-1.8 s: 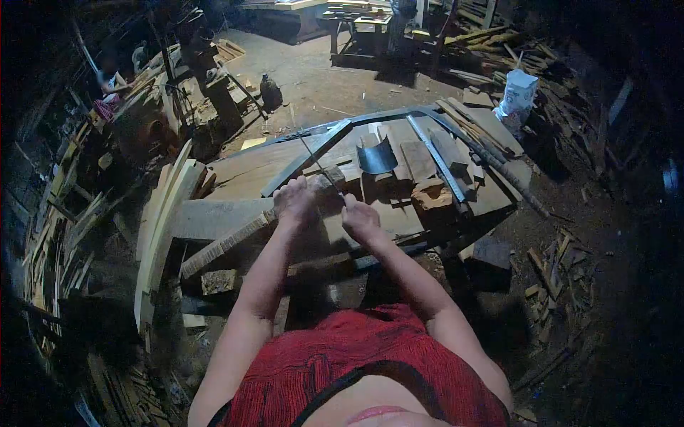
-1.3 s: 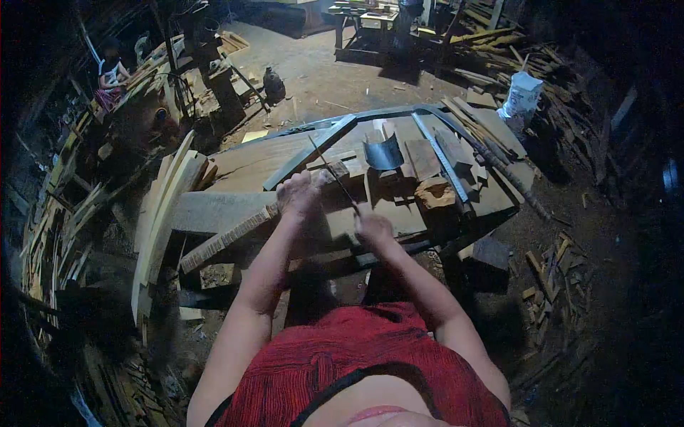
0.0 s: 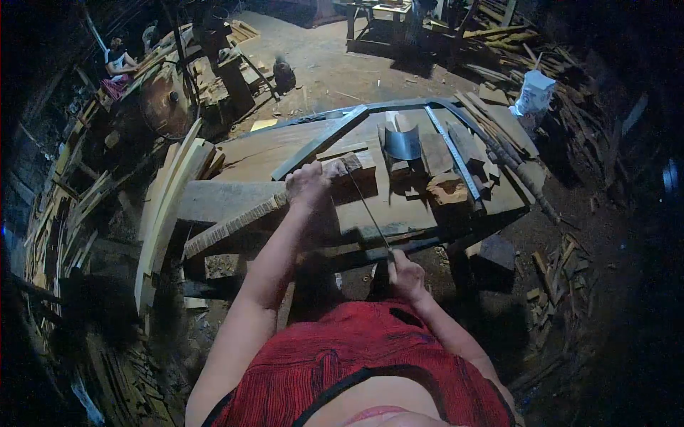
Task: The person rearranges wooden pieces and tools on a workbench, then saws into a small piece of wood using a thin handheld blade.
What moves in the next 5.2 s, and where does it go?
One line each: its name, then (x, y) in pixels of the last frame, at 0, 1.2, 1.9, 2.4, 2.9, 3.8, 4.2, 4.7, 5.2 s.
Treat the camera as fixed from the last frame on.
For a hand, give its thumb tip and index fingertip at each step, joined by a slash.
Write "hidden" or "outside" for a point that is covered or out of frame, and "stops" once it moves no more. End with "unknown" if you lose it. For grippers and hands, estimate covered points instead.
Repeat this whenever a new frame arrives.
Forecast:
thin hand saw: (370, 212) (347, 170) (371, 211) (334, 150) (369, 206) (343, 160) (367, 200) (334, 150) (345, 164)
right hand: (391, 258)/(392, 250) (362, 207)/(361, 202) (390, 257)/(392, 253) (355, 182)/(355, 178) (390, 250)/(391, 242) (363, 199)/(365, 191) (385, 241)/(386, 234) (356, 191)/(358, 191) (369, 212)/(371, 211)

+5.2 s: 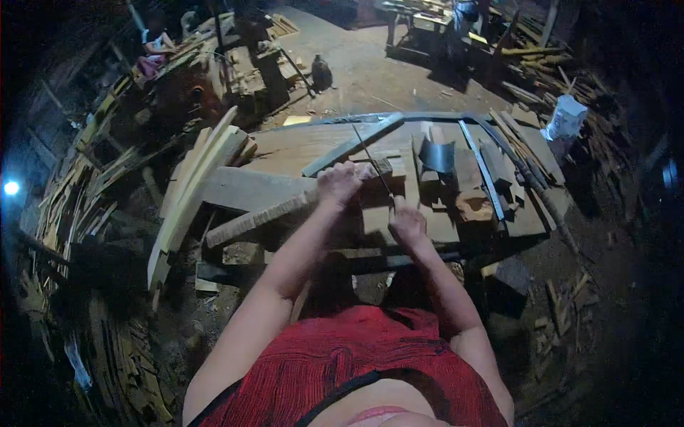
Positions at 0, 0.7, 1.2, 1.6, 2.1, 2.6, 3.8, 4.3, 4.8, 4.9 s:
thin hand saw: (377, 169) (385, 185) (385, 185) (385, 185) (385, 185) (385, 185) (385, 185) (369, 154) stops
curved metal sheet: (437, 156) (445, 161) (442, 162) (527, 186) (532, 209) (537, 214) hidden hidden hidden hidden
long notched wooden strip: (299, 202) (303, 200) (307, 199) (310, 199) (313, 199) (313, 198) (300, 203) (292, 203) stops
right hand: (395, 220)/(398, 218) (425, 172)/(434, 163) (432, 160)/(438, 152) (519, 185)/(521, 184) (536, 219)/(539, 220) (541, 223)/(552, 222) (410, 205)/(415, 187) (383, 203)/(383, 181) (386, 211)/(385, 184) (384, 209)/(384, 182)

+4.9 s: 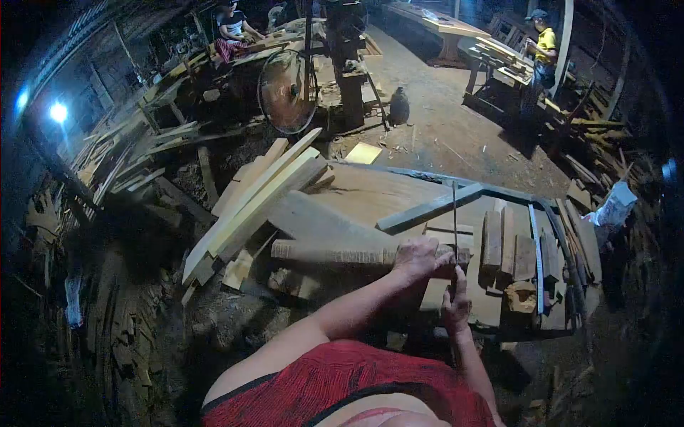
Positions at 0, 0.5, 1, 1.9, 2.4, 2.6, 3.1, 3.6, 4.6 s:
thin hand saw: (455, 230) (454, 233) (453, 231) (451, 231) (450, 231) (457, 262) (446, 226) (454, 245) (460, 277)
left hand: (449, 255)/(430, 252) (449, 255)/(430, 250) (449, 254)/(429, 246) (445, 257)/(436, 248) (447, 244)/(436, 247) (446, 242)/(434, 244) stops
right hand: (451, 290)/(460, 267) (451, 289)/(460, 265) (452, 289)/(460, 266) (452, 272)/(457, 274) (452, 272)/(458, 272) (460, 308)/(465, 301) (453, 265)/(457, 263) (461, 287)/(465, 282) (463, 322)/(466, 313)

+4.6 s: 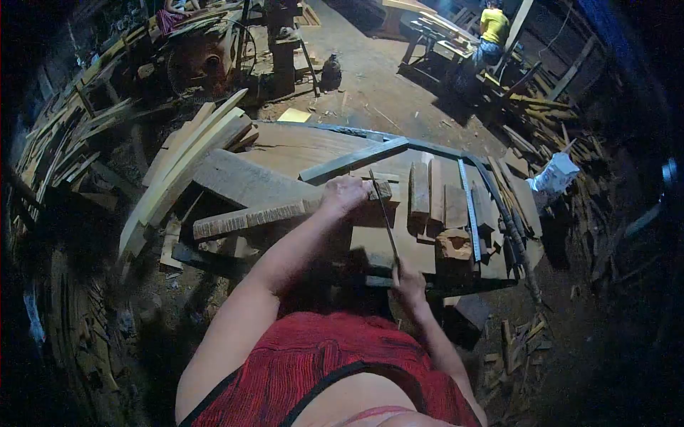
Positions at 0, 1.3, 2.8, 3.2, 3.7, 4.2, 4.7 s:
thin hand saw: (387, 222) (387, 225) (389, 229) (379, 197) (372, 179) (388, 224) (389, 233)
right hand: (395, 267)/(397, 259) (396, 272)/(399, 265) (398, 278)/(399, 270) (386, 250)/(389, 243) (385, 228)/(389, 224) (397, 270)/(399, 266) (399, 282)/(400, 273)

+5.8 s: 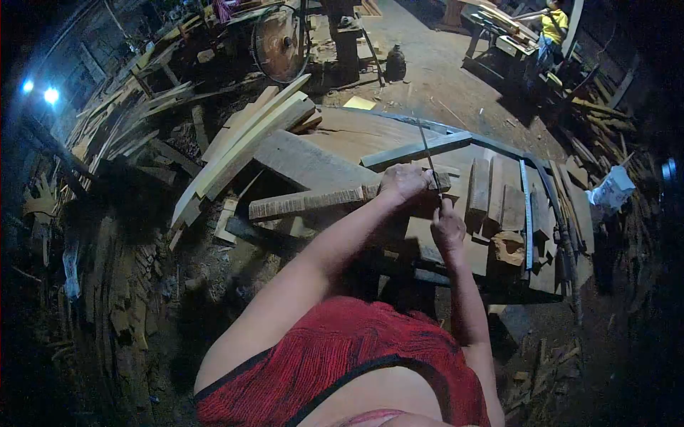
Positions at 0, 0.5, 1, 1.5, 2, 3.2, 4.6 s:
thin hand saw: (432, 165) (440, 194) (445, 228) (441, 201) (432, 164) (438, 182) (435, 176)
right hand: (437, 209)/(441, 202) (443, 239)/(447, 232) (450, 281)/(451, 277) (443, 250)/(446, 246) (437, 209)/(442, 205) (443, 226)/(447, 226) (439, 228)/(440, 221)

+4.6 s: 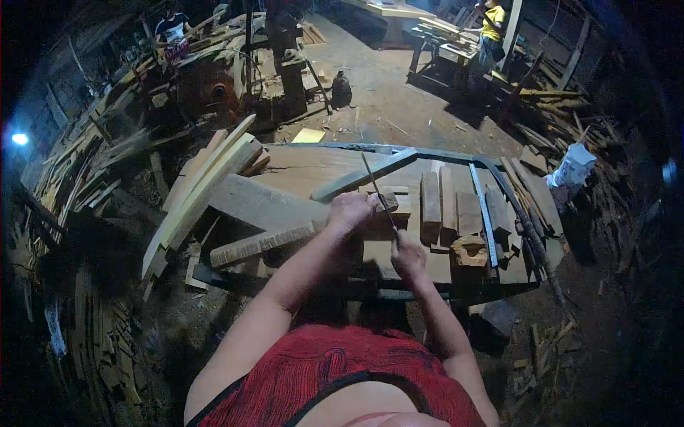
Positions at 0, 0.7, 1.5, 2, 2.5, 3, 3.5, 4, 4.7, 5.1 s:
thin hand saw: (382, 199) (381, 197) (377, 188) (397, 235) (399, 244) (377, 189) (396, 229) (401, 247) (400, 247) (378, 191)
right hand: (393, 247)/(394, 241) (394, 239)/(399, 237) (390, 232)/(391, 228) (410, 278)/(410, 269) (409, 288)/(409, 282) (391, 235)/(393, 229) (409, 277)/(411, 273) (413, 296)/(413, 289) (415, 296)/(415, 289) (391, 232)/(395, 231)

